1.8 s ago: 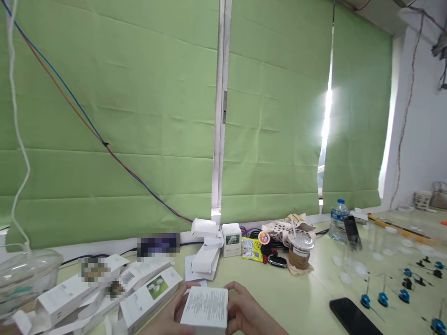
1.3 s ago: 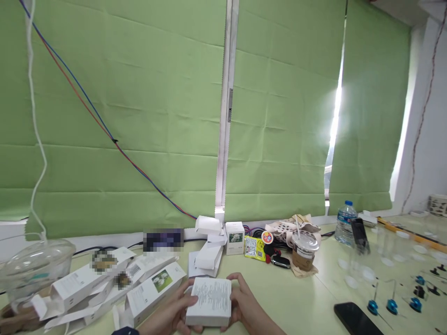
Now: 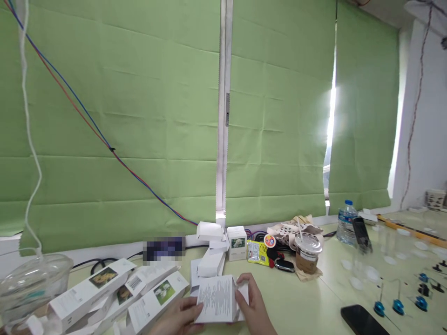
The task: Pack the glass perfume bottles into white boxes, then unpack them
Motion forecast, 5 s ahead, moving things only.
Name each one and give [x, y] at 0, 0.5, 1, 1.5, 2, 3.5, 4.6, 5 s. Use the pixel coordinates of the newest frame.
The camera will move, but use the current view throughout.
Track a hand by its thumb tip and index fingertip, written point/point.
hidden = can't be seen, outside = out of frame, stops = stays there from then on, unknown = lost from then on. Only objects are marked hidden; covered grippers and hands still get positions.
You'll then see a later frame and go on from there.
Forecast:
white perfume carton with printed text and barcode: [217, 300] [218, 297] [217, 298] [220, 296] [118, 258] [150, 279] stops
plain white inner box: hidden hidden hidden hidden [236, 304] [221, 298] [273, 294] [273, 294]
round greenish glass perfume bottle: hidden hidden hidden hidden hidden [249, 275] [212, 312] [207, 333]
left hand: [205, 303]/[203, 304] [204, 300]/[203, 297] [210, 299]/[207, 291] [205, 281]/[204, 274] [118, 253]/[90, 252] [216, 309]/[211, 278] [215, 318]/[212, 304] outside/[201, 324]
right hand: [236, 289]/[238, 287] [237, 283]/[238, 290] [241, 283]/[239, 279] [236, 288]/[236, 288] [237, 286]/[237, 293] [253, 268]/[254, 280] [227, 303]/[228, 313] [223, 319]/[227, 312]

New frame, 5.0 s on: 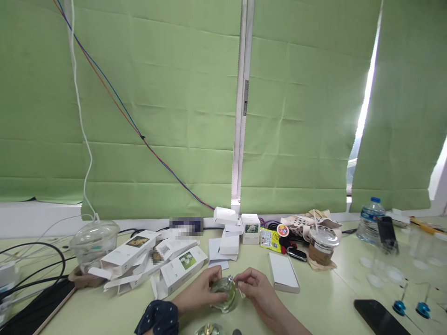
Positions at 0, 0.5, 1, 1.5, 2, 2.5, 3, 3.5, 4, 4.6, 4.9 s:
round greenish glass perfume bottle: [223, 293] [212, 310] [209, 319] hidden hidden hidden hidden hidden hidden hidden hidden
white carton with white flower on dark green picture: [250, 228] [250, 228] [250, 228] [247, 228] [250, 239] [226, 275] [230, 278] [229, 277] [224, 275] [156, 234] [126, 307]
small silver bottle cap: [240, 288] [235, 306] [229, 325] stops
left hand: [228, 297]/[218, 286] [205, 303]/[211, 299] [203, 306]/[213, 314] outside/[209, 332] [218, 279]/[216, 284] [222, 272]/[222, 263] [217, 263]/[222, 267] [217, 269]/[217, 269] [213, 255]/[209, 263] [148, 227]/[137, 221] [202, 253]/[201, 229]
right hand: [237, 284]/[240, 280] [233, 316]/[234, 303] outside/[232, 312] [253, 239]/[248, 222] [262, 239]/[254, 231] [236, 269]/[244, 266] [235, 274]/[235, 275] [236, 275]/[234, 273] [237, 270]/[232, 272] [246, 260]/[246, 268] [242, 261]/[242, 269]

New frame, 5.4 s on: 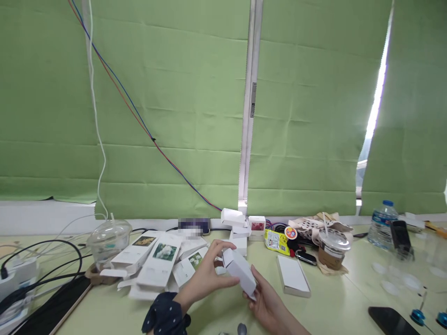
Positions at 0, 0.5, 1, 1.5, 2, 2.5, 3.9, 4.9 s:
plain white inner box: [240, 271] [228, 244] [246, 275] stops
round greenish glass perfume bottle: hidden [255, 262] [237, 283] [226, 275] [221, 296] [222, 316] [223, 325] [223, 325]
white carton with pink rose picture: [256, 223] [256, 223] [256, 223] [256, 223] [256, 223] [256, 223] [249, 250] [239, 274]
small silver bottle cap: hidden hidden [252, 290] [247, 291] [242, 305] [243, 329] [247, 324] [247, 324]
left hand: [238, 281]/[238, 252] [221, 248]/[217, 232] [242, 290]/[246, 275] [233, 291]/[230, 278] [226, 304]/[227, 287] [224, 326]/[223, 301] [231, 262]/[232, 248] [230, 263]/[228, 265]
right hand: [250, 264]/[242, 269] [262, 258]/[261, 272] [248, 270]/[245, 284] [244, 280]/[244, 283] [239, 308]/[245, 301] [243, 326]/[238, 324] [255, 243]/[259, 242] [245, 272]/[245, 266]

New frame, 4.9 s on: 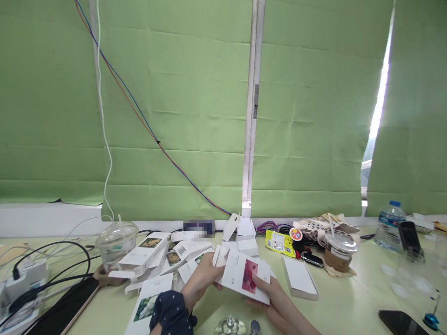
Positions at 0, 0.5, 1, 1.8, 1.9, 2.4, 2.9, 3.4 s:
white carton with pink rose picture: [246, 274] [217, 242] [192, 269] stops
plain white inner box: hidden [256, 272] [253, 275] [247, 267] [243, 260] [273, 243] [284, 251] [284, 251]
round pinkish glass perfume bottle: hidden hidden hidden hidden hidden [254, 269] [245, 269] [234, 283]
left hand: [237, 264]/[234, 266] [203, 238]/[202, 235] [235, 274]/[232, 241] [244, 271]/[242, 244] [240, 261]/[236, 237] [261, 247]/[262, 237] [250, 274]/[245, 270] [239, 287]/[230, 279]
right hand: [252, 273]/[251, 267] [259, 260]/[258, 267] [257, 261]/[254, 263] [258, 259]/[254, 265] [259, 259]/[257, 266] [259, 258]/[258, 274] [258, 263]/[256, 275] [252, 279]/[254, 281]

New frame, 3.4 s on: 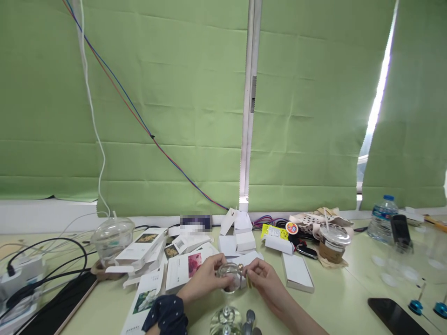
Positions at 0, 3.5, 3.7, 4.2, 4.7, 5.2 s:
round pinkish glass perfume bottle: [230, 276] hidden [228, 308] [226, 300] [227, 288] [225, 274]
row of glass perfume bottles and caps: hidden hidden outside outside [247, 334] [252, 323]
small metallic bottle cap: [248, 275] hidden [247, 309] [246, 304] [247, 295] [246, 285]

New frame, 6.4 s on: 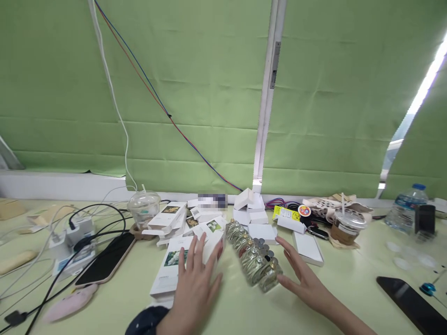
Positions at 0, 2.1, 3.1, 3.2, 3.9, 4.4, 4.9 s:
white carton with pink rose picture: [212, 249] outside outside outside outside outside outside
left hand: [216, 270]/[219, 246] outside/[209, 332] unknown

